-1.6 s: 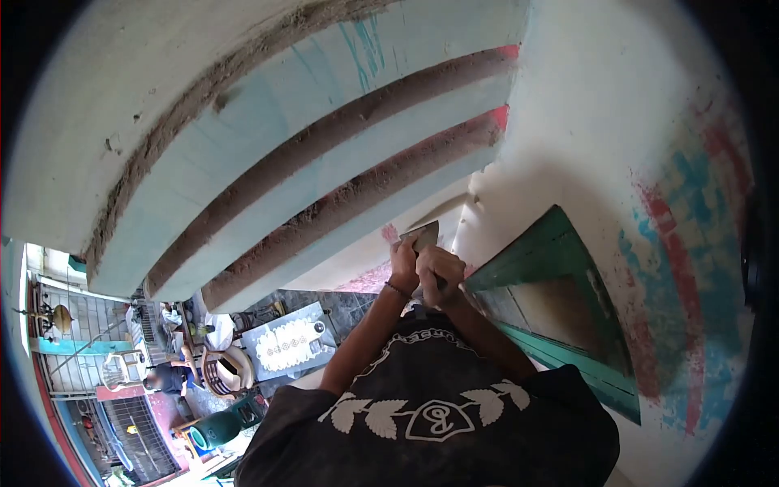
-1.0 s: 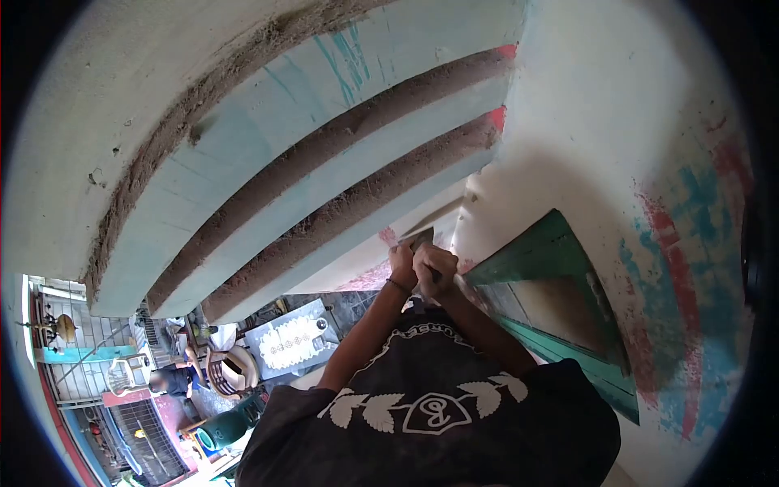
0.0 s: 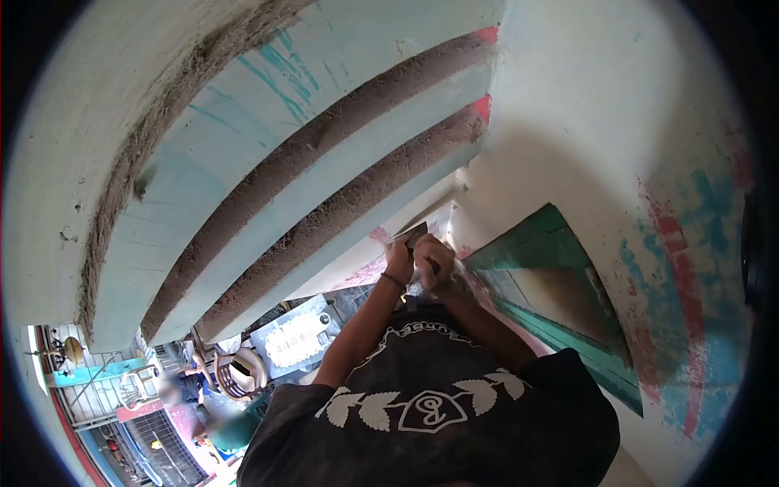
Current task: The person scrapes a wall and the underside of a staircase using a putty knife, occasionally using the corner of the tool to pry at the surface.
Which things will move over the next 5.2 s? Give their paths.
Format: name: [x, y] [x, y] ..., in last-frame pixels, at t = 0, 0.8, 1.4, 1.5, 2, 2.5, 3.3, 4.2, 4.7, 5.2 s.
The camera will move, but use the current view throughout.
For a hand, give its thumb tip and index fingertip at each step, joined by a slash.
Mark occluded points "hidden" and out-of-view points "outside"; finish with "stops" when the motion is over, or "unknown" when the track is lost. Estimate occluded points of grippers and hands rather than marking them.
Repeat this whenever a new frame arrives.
metal putty knife: [419, 241] [440, 248] [445, 255] [437, 266] [416, 308] [422, 300] [396, 264] [385, 252] stops
left hand: [409, 239]/[416, 234] [421, 252]/[427, 253] [428, 259]/[429, 263] [417, 258]/[417, 262] [401, 257]/[422, 268] [361, 264]/[379, 279] [369, 246]/[400, 247] [388, 254]/[385, 245] [384, 249]/[386, 251] [386, 248]/[394, 256]
right hand: [421, 254]/[424, 259] [465, 250]/[464, 268] [443, 257]/[453, 269] [443, 258]/[454, 269] [391, 340]/[406, 327] [394, 306]/[404, 316] [388, 263]/[405, 279] [377, 280]/[392, 285] [383, 291]/[398, 293] [387, 283]/[399, 284]

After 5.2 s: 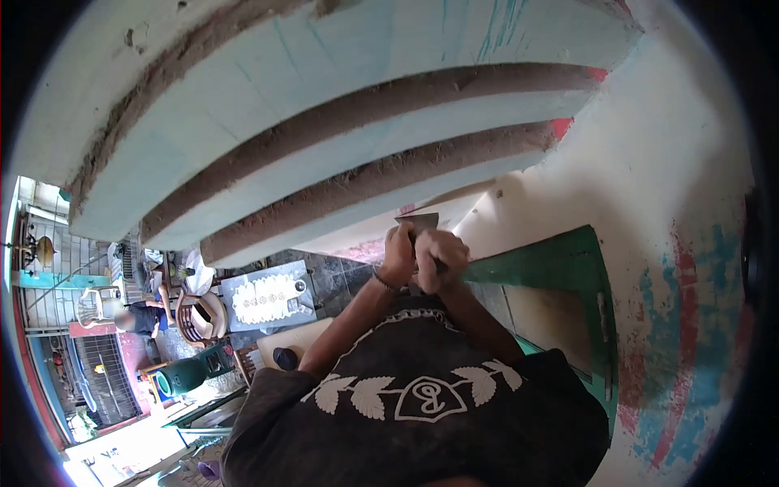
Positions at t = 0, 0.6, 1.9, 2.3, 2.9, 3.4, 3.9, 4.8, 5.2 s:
right hand: [427, 255]/[436, 260] [419, 265]/[430, 266] [437, 261]/[441, 261] [436, 268]/[440, 265] [438, 262]/[440, 260] [429, 243]/[435, 247] [424, 263]/[433, 264] [435, 272]/[443, 273] [419, 267]/[429, 267]

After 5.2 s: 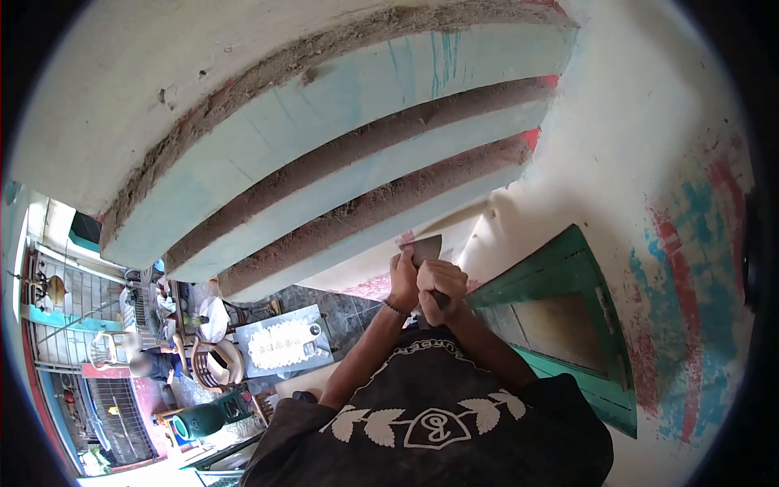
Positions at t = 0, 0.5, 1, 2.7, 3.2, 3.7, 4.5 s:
right hand: [421, 288]/[430, 288] [422, 286]/[430, 287] [426, 291]/[433, 291] [436, 283]/[443, 283] [427, 281]/[436, 281] stops

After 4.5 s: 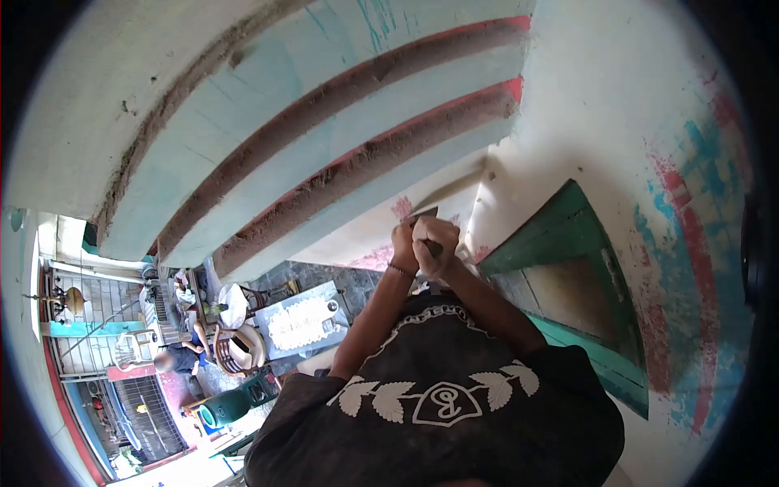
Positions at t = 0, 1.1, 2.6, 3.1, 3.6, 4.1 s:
right hand: [418, 242]/[426, 243] [418, 253]/[425, 250] [424, 259]/[430, 256] [419, 255]/[426, 253] [413, 247]/[420, 245] [425, 252]/[433, 252]

